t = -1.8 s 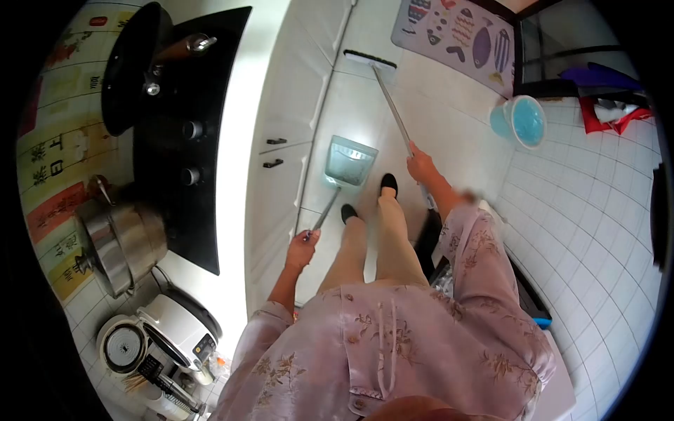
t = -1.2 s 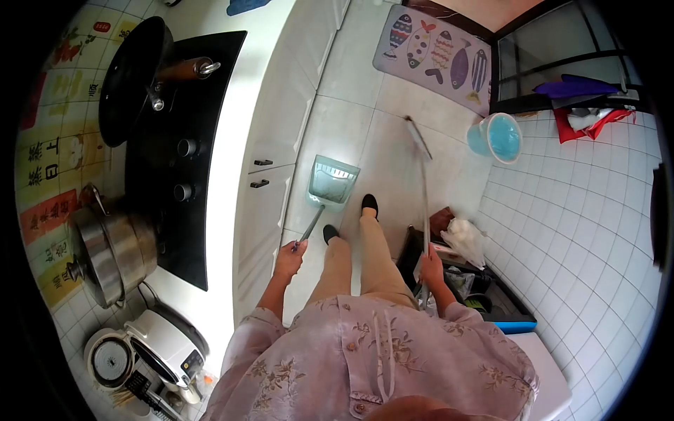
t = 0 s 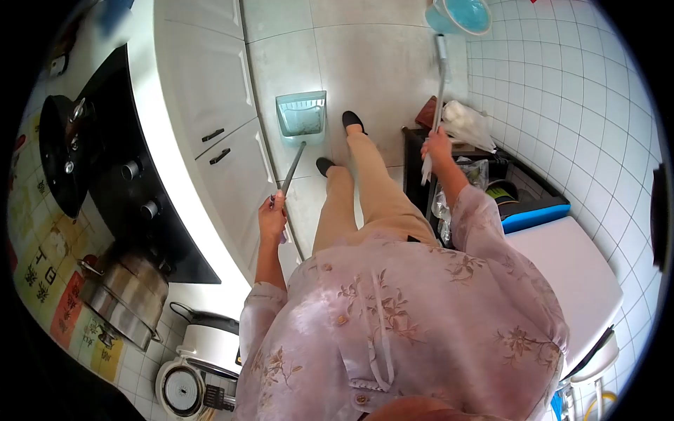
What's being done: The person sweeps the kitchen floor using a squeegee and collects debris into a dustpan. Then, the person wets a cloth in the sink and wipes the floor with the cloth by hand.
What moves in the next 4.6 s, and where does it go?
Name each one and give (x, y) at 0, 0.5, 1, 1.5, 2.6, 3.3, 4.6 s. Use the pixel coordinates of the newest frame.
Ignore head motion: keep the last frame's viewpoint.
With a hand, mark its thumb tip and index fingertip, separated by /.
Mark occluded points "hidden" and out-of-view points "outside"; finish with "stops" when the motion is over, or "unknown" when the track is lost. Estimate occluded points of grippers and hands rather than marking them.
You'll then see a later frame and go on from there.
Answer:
long-handled grey squeegee broom: (441, 86) (425, 75) (397, 62) (346, 90) (296, 110) (403, 121) (331, 148)
light teal long-handled dustpan: (302, 118) (304, 114) (297, 115) (288, 115) (288, 184) (301, 201) (288, 218)
left hand: (280, 191)/(285, 203) (280, 191)/(284, 201) (280, 190)/(285, 203) (282, 191)/(285, 204) (291, 253)/(295, 259) (299, 268)/(301, 274) (297, 277)/(301, 283)
right hand: (430, 129)/(430, 131) (410, 112)/(411, 113) (412, 131)/(412, 122) (386, 158)/(384, 144) (351, 154)/(341, 135) (410, 169)/(409, 165) (374, 198)/(371, 186)

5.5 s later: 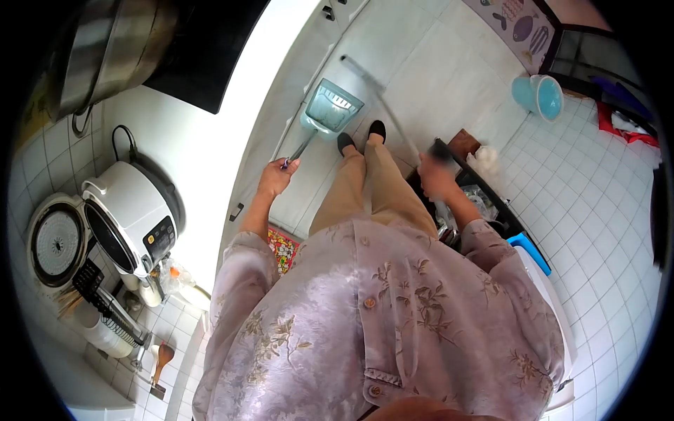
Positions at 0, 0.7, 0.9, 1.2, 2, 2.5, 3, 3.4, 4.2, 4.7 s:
long-handled grey squeegee broom: (381, 101) (346, 120) (350, 102) (347, 71) (326, 126) (346, 149) (316, 183) (284, 242) (331, 228) (305, 272)
light teal long-handled dustpan: (331, 109) (320, 117) (318, 115) (323, 107) (358, 172) (352, 175) (371, 217) (359, 232) (351, 241) (358, 241)
left hand: (299, 161)/(291, 172) (302, 165)/(296, 174) (305, 166)/(299, 177) (326, 148)/(320, 161) (383, 189)/(395, 193) (386, 188)/(402, 188) (410, 220)/(422, 213) (410, 227)/(421, 220) (396, 231)/(408, 222) (402, 229)/(412, 218)
right hand: (419, 172)/(419, 155) (385, 159)/(378, 154) (395, 131)/(386, 126) (407, 70)/(395, 71) (372, 103)/(356, 101) (380, 106)/(366, 109) (339, 153)/(325, 150) (289, 206)/(280, 211) (321, 202)/(318, 198) (301, 252)/(298, 254)

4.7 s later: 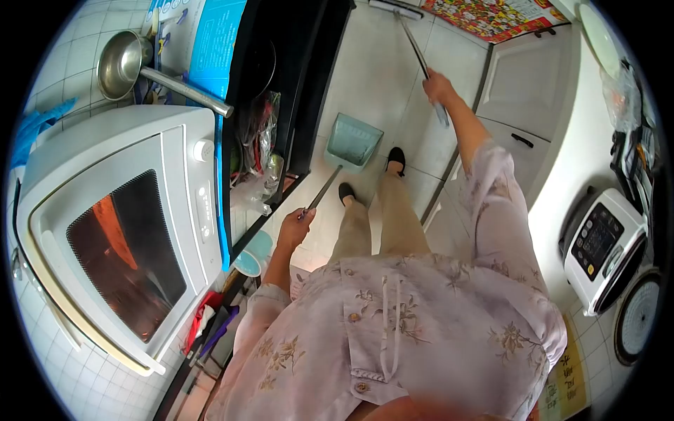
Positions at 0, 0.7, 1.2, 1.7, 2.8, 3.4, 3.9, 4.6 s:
long-handled grey squeegee broom: (410, 37) (365, 199) (406, 159) (343, 241) (322, 250) (354, 261) (284, 293) (259, 302)
light teal long-handled dustpan: (352, 143) (333, 186) (320, 223) (311, 239) (285, 271) (275, 286) (263, 293) (245, 298)
left hand: (314, 211)/(311, 221) (314, 219)/(310, 225) (297, 261)/(294, 265) (298, 269)/(294, 271) (274, 301)/(272, 302) (266, 305)/(263, 302) (263, 306)/(260, 303) (248, 313)/(250, 313)
right hand: (424, 81)/(426, 67) (399, 245)/(400, 228) (414, 200)/(419, 183) (364, 283)/(368, 269) (351, 297)/(351, 284) (358, 292)/(366, 281) (310, 326)/(314, 314) (277, 322)/(281, 311)

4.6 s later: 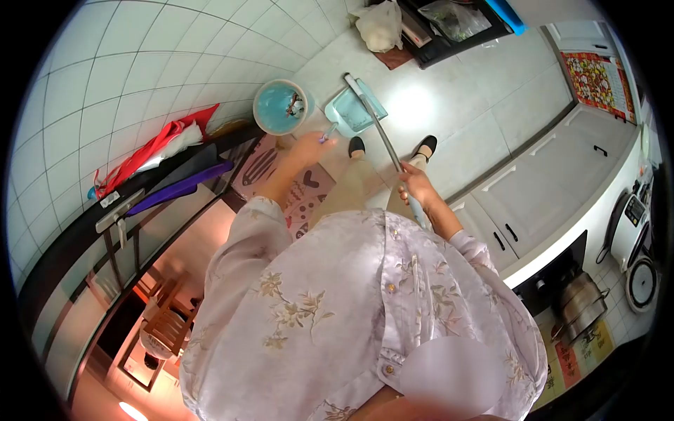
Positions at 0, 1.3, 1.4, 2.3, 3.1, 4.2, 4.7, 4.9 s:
long-handled grey squeegee broom: (379, 128) (367, 76) (359, 73) (312, 110) (275, 101) (283, 80) stops
light teal long-handled dustpan: (352, 111) (328, 104) (328, 103) (337, 87) (333, 72) stops
brown cloth: (394, 58) (394, 58) (394, 58) (394, 58) (394, 58) (394, 55) (391, 76) (397, 87)
left hand: (335, 140)/(321, 148) (285, 141)/(282, 153) (288, 138)/(284, 150) (303, 132)/(301, 110) (278, 94)/(282, 87) (364, 130)/(362, 121) (367, 143)/(366, 137) (370, 153)/(369, 148)
right hand: (400, 175)/(401, 163) (355, 115)/(357, 109) (342, 103)/(344, 100) (268, 114)/(267, 122) (388, 126)/(389, 125) (392, 67)/(391, 65) (405, 75)/(407, 71) (417, 98)/(415, 92)

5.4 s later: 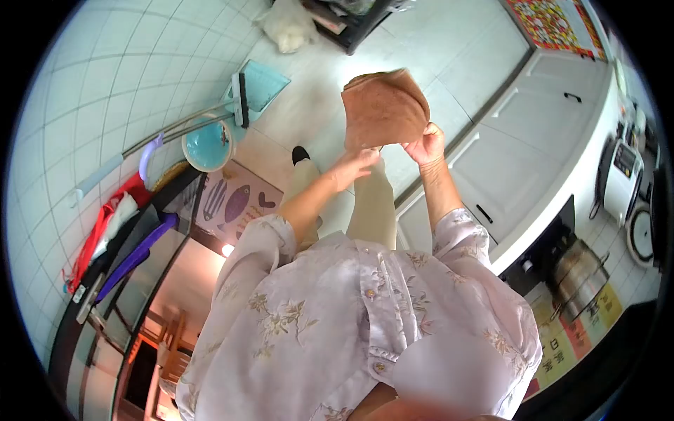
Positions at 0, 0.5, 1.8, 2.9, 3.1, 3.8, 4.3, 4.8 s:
brown cloth: (384, 109) (518, 137) hidden hidden hidden hidden hidden hidden
left hand: (374, 149)/(375, 146) (490, 133)/(487, 117) unknown
right hand: (423, 130)/(406, 111) (521, 158)/(504, 138) (593, 68)/(585, 62) unknown

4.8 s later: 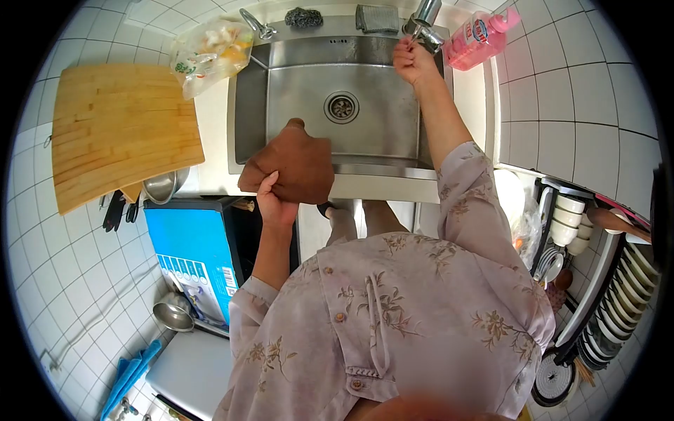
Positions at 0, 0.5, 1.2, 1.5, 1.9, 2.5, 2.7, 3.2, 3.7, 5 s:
brown cloth: (290, 164) (292, 150) (313, 137) (315, 130) (319, 131) (322, 130) (323, 129) (328, 124) (334, 129) (316, 137)
left hand: (276, 173)/(278, 155) (281, 157)/(282, 140) (306, 134)/(315, 122) (299, 130)/(309, 118) (304, 131)/(315, 119) (308, 129)/(318, 118) (309, 128)/(319, 119) (315, 121)/(323, 109) (322, 124)/(331, 112) (301, 142)/(307, 136)
right hand: (406, 35)/(406, 44) (416, 45)/(418, 49) (323, 129)/(322, 109) (448, 51)/(435, 52) (431, 39)/(431, 41) (432, 41)/(434, 43) (435, 43)/(432, 45) (389, 47)/(378, 60) (355, 104)/(351, 97) (340, 121)/(332, 120)

